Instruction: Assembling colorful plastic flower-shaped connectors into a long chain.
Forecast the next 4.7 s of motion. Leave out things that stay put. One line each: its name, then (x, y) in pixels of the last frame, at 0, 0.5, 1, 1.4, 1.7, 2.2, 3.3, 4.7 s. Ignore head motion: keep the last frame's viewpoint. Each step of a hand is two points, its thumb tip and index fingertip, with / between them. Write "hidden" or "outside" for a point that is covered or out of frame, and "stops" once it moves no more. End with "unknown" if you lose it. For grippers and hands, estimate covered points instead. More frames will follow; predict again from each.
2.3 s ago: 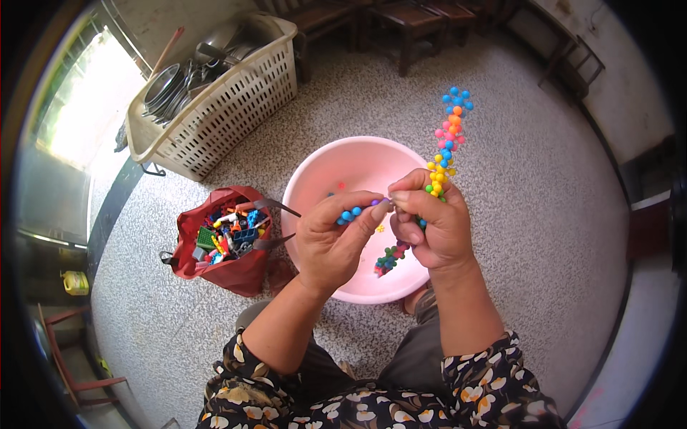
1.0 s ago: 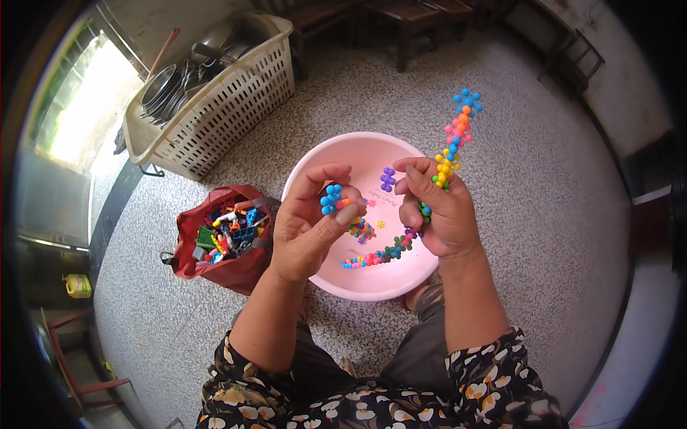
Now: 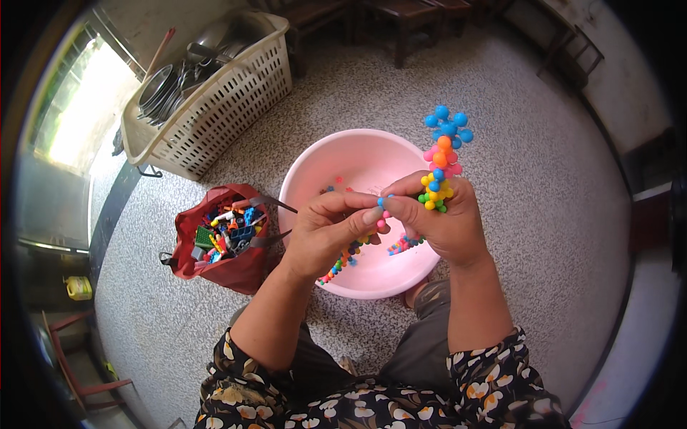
long flower-connector chain with blue tip: (435, 193) (441, 179) (442, 175) (433, 190) (435, 188) (428, 183) (433, 193) (432, 184)
shorter multicolored flower-connector chain: (350, 250) (354, 244) (353, 236) (352, 248) (353, 252) (351, 248) (354, 241) (344, 244)
blue flower connector: (383, 201) (391, 183) (396, 180) hidden hidden hidden hidden hidden
pink flower connector: (383, 219) (373, 200) (358, 207) (377, 205) (380, 202) (380, 191) hidden hidden
orange flower connector: hidden hidden (358, 221) (375, 221) (381, 217) (374, 210) (381, 207) (366, 195)
yellow flower connector: hidden hidden hidden hidden hidden hidden (374, 219) (353, 216)
left hand: (370, 214)/(381, 206) (360, 204)/(371, 192) (334, 208)/(355, 183) (362, 215)/(375, 199) (366, 223)/(380, 200) (363, 216)/(372, 193) (358, 210)/(372, 197) (337, 206)/(352, 204)
right hand: (388, 211)/(388, 202) (405, 171)/(395, 175) (417, 169)/(401, 172) (390, 203)/(381, 188) (390, 199)/(387, 196) (397, 182)/(383, 187) (399, 201)/(389, 190) (406, 183)/(389, 174)

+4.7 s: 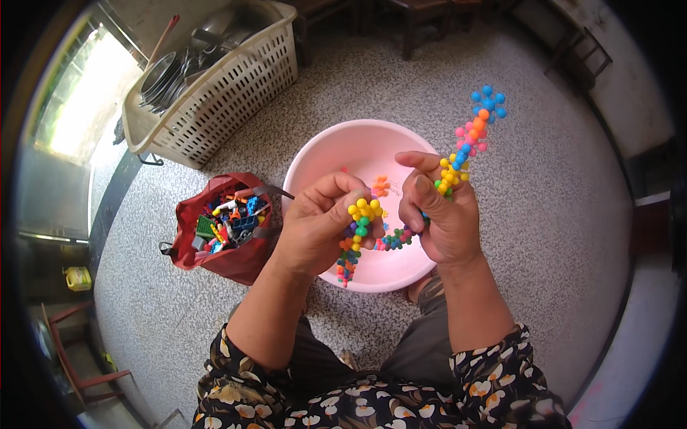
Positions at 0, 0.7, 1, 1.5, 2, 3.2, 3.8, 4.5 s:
long flower-connector chain with blue tip: (449, 178) (446, 188) (447, 182) (454, 175) (450, 199) (449, 197) (462, 174) (446, 200)
shorter multicolored flower-connector chain: (355, 238) (379, 213) (375, 206) (347, 249) (359, 246) (358, 247) (354, 237) (353, 251)
yellow flower connector: (365, 209) (398, 197) (401, 188) hidden hidden hidden hidden hidden
green flower connector: (361, 226) (391, 212) (387, 201) (380, 203) (398, 210) hidden hidden hidden
purple flower connector: hidden (378, 213) (373, 206) (375, 222) (390, 224) (398, 203) (418, 169) hidden
yellow flower connector: hidden hidden hidden (361, 232) hidden (388, 218) (368, 191) (393, 207)
orange flower connector: hidden hidden hidden hidden hidden hidden (369, 206) (386, 220)
left hand: (349, 197)/(364, 196) (382, 223)/(390, 195) (380, 217)/(387, 188) (353, 205)/(369, 198) (373, 217)/(389, 206) (370, 215)/(386, 201) (355, 204)/(374, 180) (369, 216)/(387, 203)
right hand: (422, 176)/(403, 166) (404, 193)/(401, 190) (407, 186)/(394, 180) (428, 169)/(406, 163) (403, 214)/(399, 199) (401, 212)/(396, 190) (426, 170)/(411, 161) (399, 213)/(395, 196)

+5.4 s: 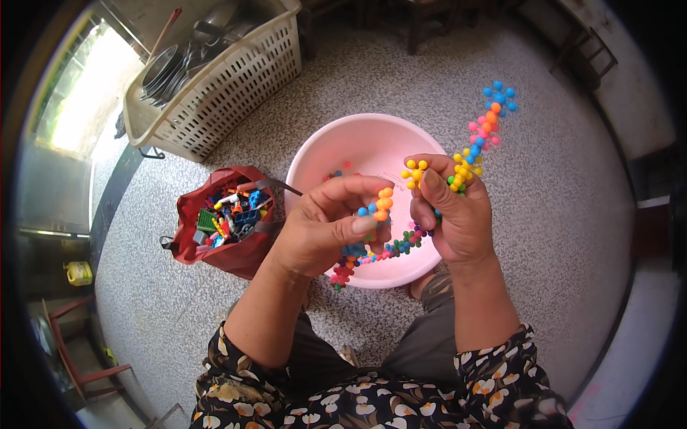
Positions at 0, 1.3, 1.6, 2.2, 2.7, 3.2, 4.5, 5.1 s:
long flower-connector chain with blue tip: (463, 173) (467, 170) (441, 201) (453, 186) (466, 170) (453, 190) (454, 193) (465, 176)
shorter multicolored flower-connector chain: (354, 247) (355, 240) (356, 247) (360, 242) (360, 237) (366, 249) (365, 246) (365, 238)
orange flower connector: (383, 204) (396, 181) hidden hidden hidden hidden hidden hidden
blue flower connector: (367, 210) (374, 200) (384, 214) (398, 201) (417, 174) hidden hidden hidden
light green flower connector: hidden (363, 216) (370, 224) (391, 218) (377, 201) (401, 210) hidden hidden
orange flower connector: hidden (365, 229) (369, 238) (374, 226) (365, 217) (392, 221) (405, 209) (418, 186)
blue flower connector: hidden hidden hidden hidden (365, 231) (380, 235) (394, 219) (390, 200)
blue flower connector: hidden hidden hidden hidden hidden (373, 243) (382, 230) (378, 214)
left hand: (367, 224)/(386, 188) (357, 192)/(373, 185) (367, 199)/(374, 205) (373, 208)/(384, 198) (357, 195)/(375, 185) (375, 203)/(391, 199) (372, 207)/(392, 199) (365, 209)/(388, 188)
right hand: (429, 170)/(410, 164) (429, 169)/(416, 158) (395, 217)/(389, 193) (403, 203)/(399, 192) (433, 166)/(417, 159) (406, 215)/(401, 193) (407, 220)/(403, 189) (423, 185)/(415, 173)

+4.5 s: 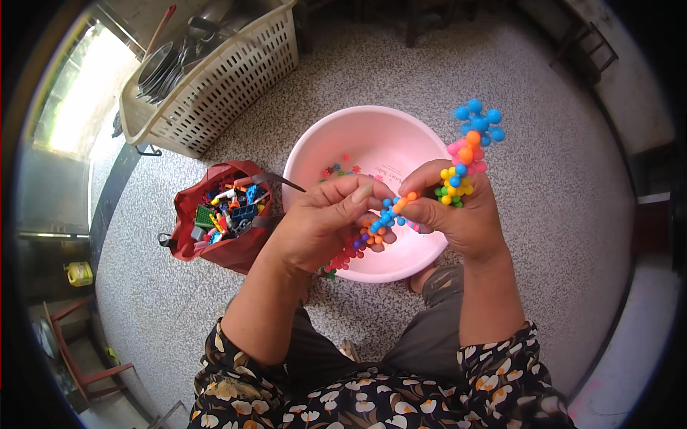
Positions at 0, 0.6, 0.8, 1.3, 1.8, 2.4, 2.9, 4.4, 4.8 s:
long flower-connector chain with blue tip: (454, 184) (466, 167) (470, 167) (443, 194) (455, 175) (442, 197) (458, 191) (462, 183) (472, 166)
orange flower connector: (404, 202) (417, 177) (420, 168) hidden hidden hidden hidden hidden hidden
blue flower connector: (392, 212) (387, 192) (383, 194) (395, 208) (405, 189) hidden hidden hidden hidden
blue flower connector: (380, 223) (375, 207) (372, 212) (386, 223) (384, 210) (387, 216) (401, 208) hidden hidden
orange flower connector: (372, 235) (371, 223) (360, 225) (370, 230) (368, 222) (374, 224) (394, 218) (404, 205) (423, 175)
purple flower connector: hidden hidden (356, 241) (365, 243) (365, 237) (366, 240) (377, 229) (395, 214) (391, 202)
left hand: (369, 200)/(390, 191) (361, 202)/(385, 180) (355, 195)/(381, 184) (376, 201)/(385, 205) (364, 204)/(377, 193) (371, 201)/(387, 206) (375, 211)/(389, 205) (372, 214)/(388, 205) (366, 203)/(385, 194)
right hand: (406, 213)/(402, 181) (422, 176)/(414, 164) (429, 172)/(418, 156) (400, 217)/(396, 193) (413, 187)/(398, 178) (399, 220)/(396, 189) (407, 212)/(401, 195) (412, 202)/(410, 195) (434, 171)/(425, 157)

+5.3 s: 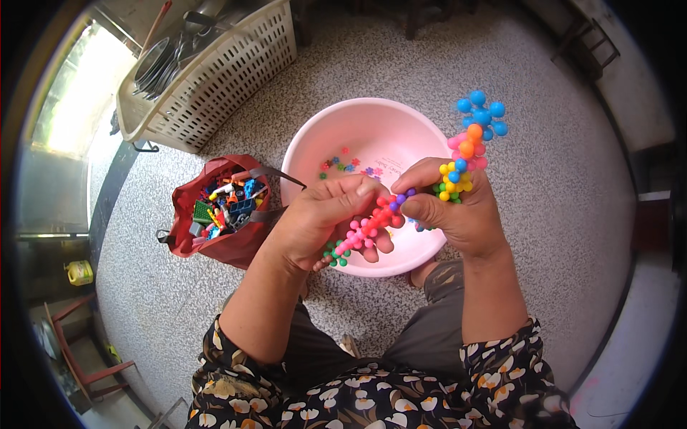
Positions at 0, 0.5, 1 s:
long flower-connector chain with blue tip: (454, 180) (458, 174) (464, 160)
shorter multicolored flower-connector chain: (367, 227) (364, 223) (362, 214)
left hand: (371, 191)/(388, 198) (364, 196)/(380, 194) (355, 186)/(377, 181)
right hand: (403, 211)/(399, 180) (409, 193)/(401, 182) (417, 174)/(410, 150)

